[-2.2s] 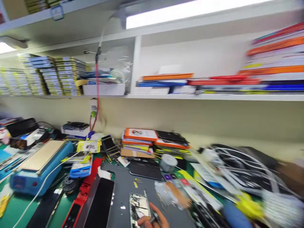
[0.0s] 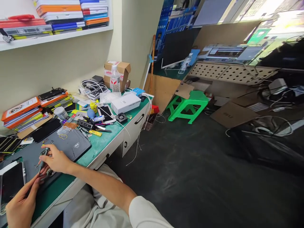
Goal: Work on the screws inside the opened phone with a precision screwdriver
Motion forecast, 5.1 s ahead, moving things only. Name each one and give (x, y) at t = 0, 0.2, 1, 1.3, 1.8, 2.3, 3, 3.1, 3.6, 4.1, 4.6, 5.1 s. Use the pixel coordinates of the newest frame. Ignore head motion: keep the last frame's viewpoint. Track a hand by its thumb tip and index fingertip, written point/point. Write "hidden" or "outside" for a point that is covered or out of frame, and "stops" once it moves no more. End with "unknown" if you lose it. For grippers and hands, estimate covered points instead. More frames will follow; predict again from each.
grey precision screwdriver: (42, 162) (43, 160) (45, 168) (53, 168) (51, 165) (53, 164) (53, 163) (53, 163) (54, 165) (52, 163) (55, 164) (52, 169)
right hand: (35, 160)/(41, 147) (39, 158)/(42, 147) (35, 164)/(46, 154) (48, 164)/(56, 153) (51, 164)/(53, 154) (54, 162)/(54, 152) (53, 162)/(54, 152) (53, 162)/(54, 152) (52, 162)/(55, 153) (57, 165)/(46, 157) (59, 168)/(49, 160) (58, 171)/(45, 165)

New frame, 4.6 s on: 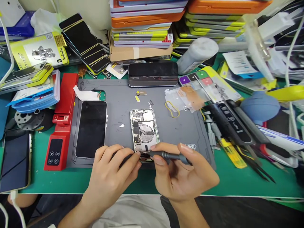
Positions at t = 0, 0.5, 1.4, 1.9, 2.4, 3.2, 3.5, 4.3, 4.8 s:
grey precision screwdriver: (169, 156) (161, 161) (162, 161) (162, 158) (172, 152) (203, 167) (203, 167) (198, 165) (194, 162)
left hand: (135, 162)/(139, 155) (135, 162)/(140, 156) (134, 159)/(139, 156) (128, 156)/(133, 150) (120, 134)/(119, 135) (147, 167)/(146, 168) (149, 168)/(149, 169) (150, 171)/(149, 171) (152, 174)/(147, 173)
right hand: (156, 156)/(174, 144) (160, 166)/(172, 158) (168, 160)/(179, 156) (155, 156)/(175, 147) (154, 152)/(191, 139) (195, 167)/(247, 147) (193, 167)/(247, 148) (191, 165)/(231, 143) (191, 164)/(220, 141)

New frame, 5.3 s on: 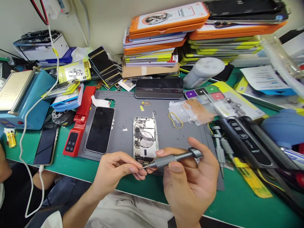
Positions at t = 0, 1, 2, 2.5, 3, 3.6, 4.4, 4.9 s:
grey precision screwdriver: (172, 159) (156, 157) (144, 161) (142, 161) (161, 163) (185, 166) (147, 147) (153, 149)
left hand: (139, 167)/(139, 168) (132, 177)/(133, 185) (127, 166)/(127, 172) (123, 132)/(120, 134) (136, 150)/(135, 151) (135, 149)/(135, 150) (130, 165)/(130, 164) (135, 165)/(137, 158)
right hand: (172, 159)/(189, 141) (146, 158)/(160, 147) (145, 161)/(145, 156) (143, 162)/(145, 157) unknown

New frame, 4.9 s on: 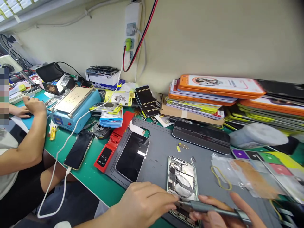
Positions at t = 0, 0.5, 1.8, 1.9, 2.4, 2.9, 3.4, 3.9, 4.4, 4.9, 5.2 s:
grey precision screwdriver: (200, 199) (208, 205) (212, 206) (211, 206) (209, 204) (213, 205) (213, 205) (213, 206) (212, 203) (212, 199) (210, 200)
left hand: (174, 208)/(179, 200) (173, 208)/(178, 199) (171, 203)/(180, 206) (171, 204)/(181, 206) (171, 205)/(182, 208) (172, 205)/(181, 206) (172, 206)/(184, 208) (174, 213)/(186, 211) (173, 204)/(171, 210) (167, 196)/(175, 188) (167, 198)/(174, 187)

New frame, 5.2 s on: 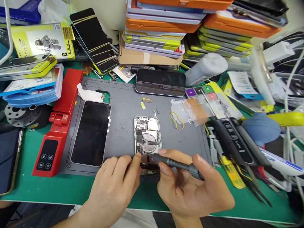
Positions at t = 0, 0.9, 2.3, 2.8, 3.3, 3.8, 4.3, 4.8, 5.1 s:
grey precision screwdriver: (175, 164) (169, 162) (171, 166) (170, 163) (169, 164) (175, 160) (215, 176) (212, 178) (208, 180)
left hand: (134, 167)/(139, 154) (133, 168)/(139, 154) (133, 165)/(141, 154) (134, 166)/(141, 157) (133, 166)/(140, 156) (125, 167)/(138, 159) (118, 116)/(116, 112) (111, 108)/(109, 109) (106, 105)/(104, 105)
right hand: (160, 160)/(194, 155) (165, 165)/(187, 159) (173, 165)/(192, 162) (166, 162)/(190, 158) (165, 161)/(196, 159) (166, 161)/(207, 153) (187, 173)/(264, 167) (185, 176)/(263, 173) (185, 178)/(264, 175)

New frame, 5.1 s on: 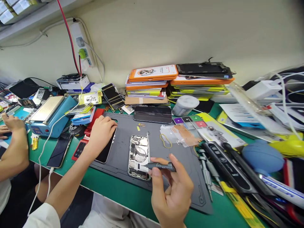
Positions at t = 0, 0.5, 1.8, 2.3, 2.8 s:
grey precision screwdriver: (158, 166) (160, 168) (162, 167) (168, 166) (168, 166)
left hand: (116, 126)/(116, 126) (121, 127)/(120, 129) (124, 137)/(122, 134) (125, 160)/(128, 147) (122, 147)/(122, 147)
right hand: (153, 171)/(171, 157) (154, 171)/(171, 157) (156, 170)/(175, 158) (164, 168)/(183, 156) (164, 168)/(184, 155)

